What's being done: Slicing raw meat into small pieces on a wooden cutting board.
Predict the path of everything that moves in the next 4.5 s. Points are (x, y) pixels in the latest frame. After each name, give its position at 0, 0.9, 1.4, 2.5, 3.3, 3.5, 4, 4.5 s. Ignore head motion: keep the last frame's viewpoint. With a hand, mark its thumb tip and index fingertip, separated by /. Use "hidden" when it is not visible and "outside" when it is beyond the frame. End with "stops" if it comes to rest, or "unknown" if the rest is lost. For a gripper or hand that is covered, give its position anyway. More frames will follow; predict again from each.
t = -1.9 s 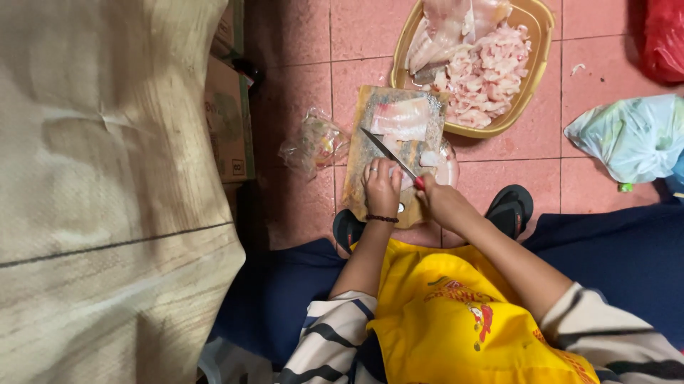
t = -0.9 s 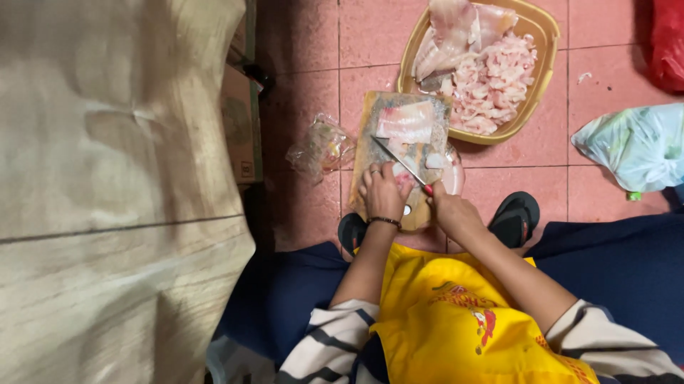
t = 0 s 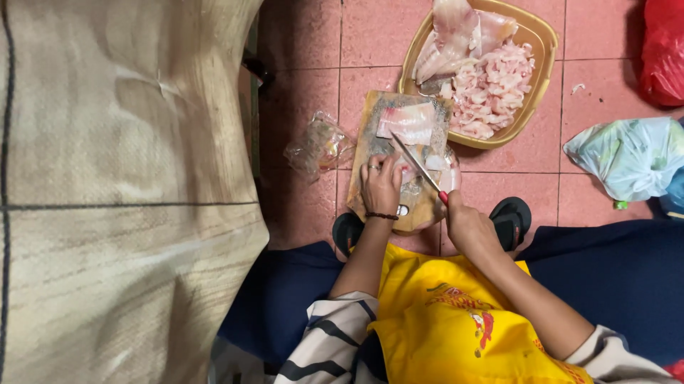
red-handled knife: (424, 174) (424, 185) (425, 191) (420, 183) (419, 175) (422, 186) (420, 187) (426, 193)
right hand: (448, 210)/(453, 210) (448, 220)/(453, 211) (453, 224)/(451, 214) (448, 215)/(451, 210) (447, 213)/(451, 210) (447, 222)/(451, 219) (440, 220)/(449, 214) (447, 227)/(450, 217)

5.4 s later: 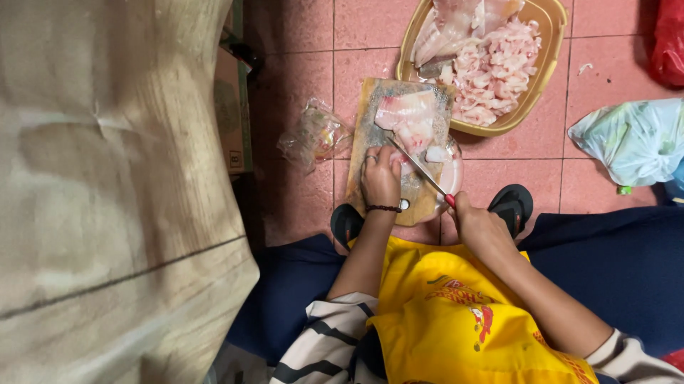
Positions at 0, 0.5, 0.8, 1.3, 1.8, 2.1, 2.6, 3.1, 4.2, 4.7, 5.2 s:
red-handled knife: (427, 178) (424, 176) (402, 152) (425, 167) (419, 171) (412, 166) (418, 179) (424, 184) (429, 193) (420, 181) (420, 184)
right hand: (455, 215)/(461, 210) (446, 212)/(453, 204) (430, 188)/(431, 178) (447, 202)/(454, 200) (442, 207)/(450, 203) (430, 203)/(437, 195) (445, 217)/(447, 205) (447, 218)/(455, 216) (457, 235)/(459, 215) (443, 218)/(447, 211) (446, 218)/(447, 212)

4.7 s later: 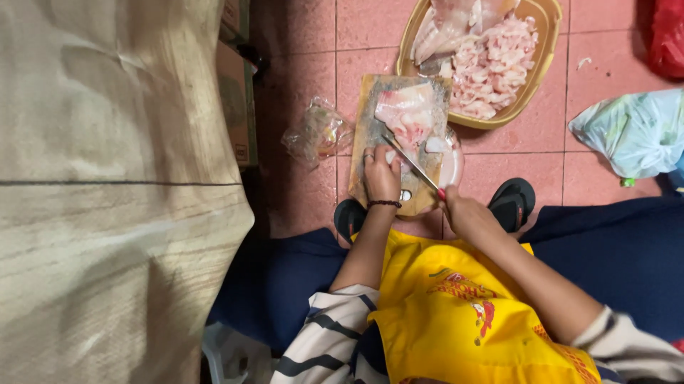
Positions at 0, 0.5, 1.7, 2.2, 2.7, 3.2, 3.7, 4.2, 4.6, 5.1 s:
red-handled knife: (421, 173) (421, 177) (406, 160) (412, 170) (420, 183) (397, 157) (396, 156) (419, 171) (416, 181) (411, 176)
right hand: (445, 208)/(449, 203) (448, 209)/(449, 204) (428, 194)/(434, 188) (435, 206)/(439, 195) (443, 217)/(449, 208) (419, 190)/(427, 188) (418, 189)/(425, 183) (442, 209)/(449, 205) (436, 215)/(444, 212) (426, 208)/(435, 202)

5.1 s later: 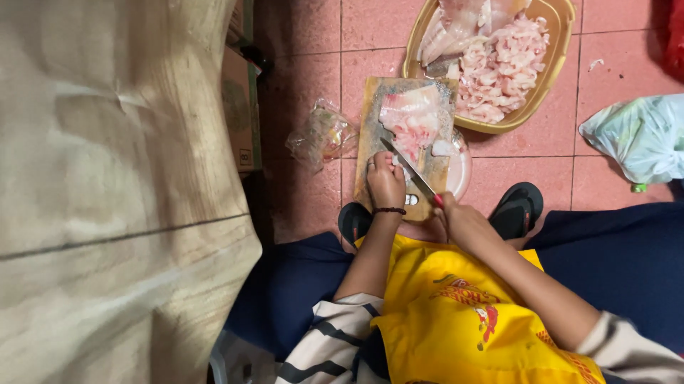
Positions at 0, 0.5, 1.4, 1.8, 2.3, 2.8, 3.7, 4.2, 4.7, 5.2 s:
red-handled knife: (418, 179) (419, 184) (427, 197) (437, 159) (458, 176) (432, 189) (582, 123) (606, 107) stops
small pink raw meat piece: (395, 161) (392, 159) (382, 153) (382, 148) (400, 152) hidden hidden hidden hidden hidden
handful of thin meat slices: (413, 140) (413, 140) (413, 140) (413, 140) (413, 140) (413, 140) (414, 130) (425, 135) (427, 110) hidden
left hand: (400, 168)/(392, 157) (398, 167)/(390, 158) (386, 159)/(379, 154) (382, 157)/(377, 150) (413, 157)/(395, 158) (388, 161)/(386, 164) (440, 138)/(406, 103) (425, 145)/(424, 131) (415, 96)/(419, 93) (459, 148)/(450, 116)
right hand: (434, 212)/(443, 206) (437, 220)/(448, 213) (449, 233)/(458, 225) (462, 194)/(466, 183) (492, 218)/(489, 194) (463, 216)/(460, 207) (625, 170)/(626, 142) (640, 157)/(640, 127) (636, 154)/(638, 126) (640, 151)/(639, 129)

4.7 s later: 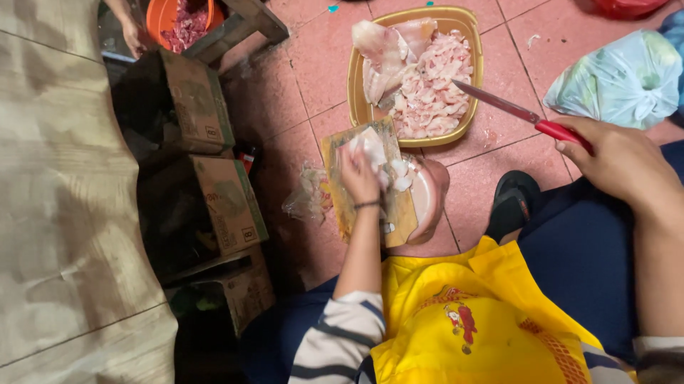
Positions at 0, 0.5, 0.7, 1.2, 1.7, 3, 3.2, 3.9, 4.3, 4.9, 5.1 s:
red-handled knife: (520, 112) (526, 111) (523, 111) (523, 112) (523, 117) (484, 178) (470, 165) (432, 191) (419, 201) (416, 197) (450, 217)
wooden cutting board: (369, 183) (369, 183) (369, 183) (369, 183) (369, 183) (392, 198) stops
rectangular raw fillet slab: (363, 147) (363, 147) (363, 147) (363, 147) (363, 147) (363, 147) (374, 169) (387, 197) stops
left hand: (358, 150)/(362, 146) (420, 176)/(405, 149) (395, 177)/(396, 173) (383, 204)/(395, 182) (392, 169)/(393, 174) (368, 216)/(356, 207) (350, 178)/(341, 158) (379, 196)/(366, 185) (398, 189)/(388, 178) (395, 187)/(384, 180) (398, 188)/(383, 180)
right hand: (566, 149)/(561, 120) (570, 144)/(567, 120) (567, 143)/(564, 119) (568, 144)/(564, 122) (562, 147)/(560, 128) (528, 191)/(524, 182) (516, 192)/(516, 184) (459, 226)/(469, 223) (454, 232)/(457, 222) (447, 229)/(447, 216) (491, 260)/(489, 243)

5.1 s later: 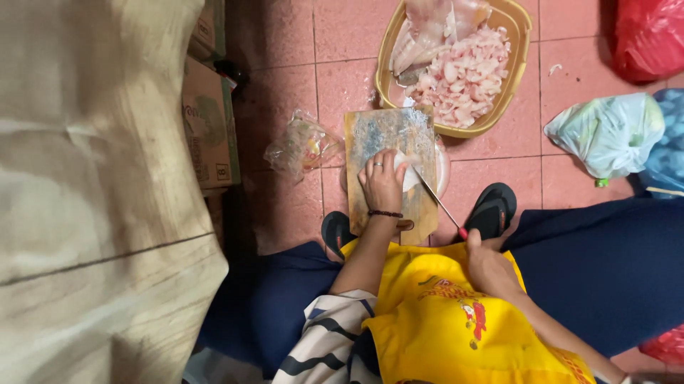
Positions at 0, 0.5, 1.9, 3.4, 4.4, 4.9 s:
red-handled knife: (444, 208) (431, 183) (416, 168) (446, 205) (402, 162) (452, 220)
right hand: (477, 255)/(475, 240) (460, 218)/(466, 216) (439, 220)/(445, 200) (476, 254)/(484, 242) (430, 198)/(431, 188) (484, 269)/(487, 254)

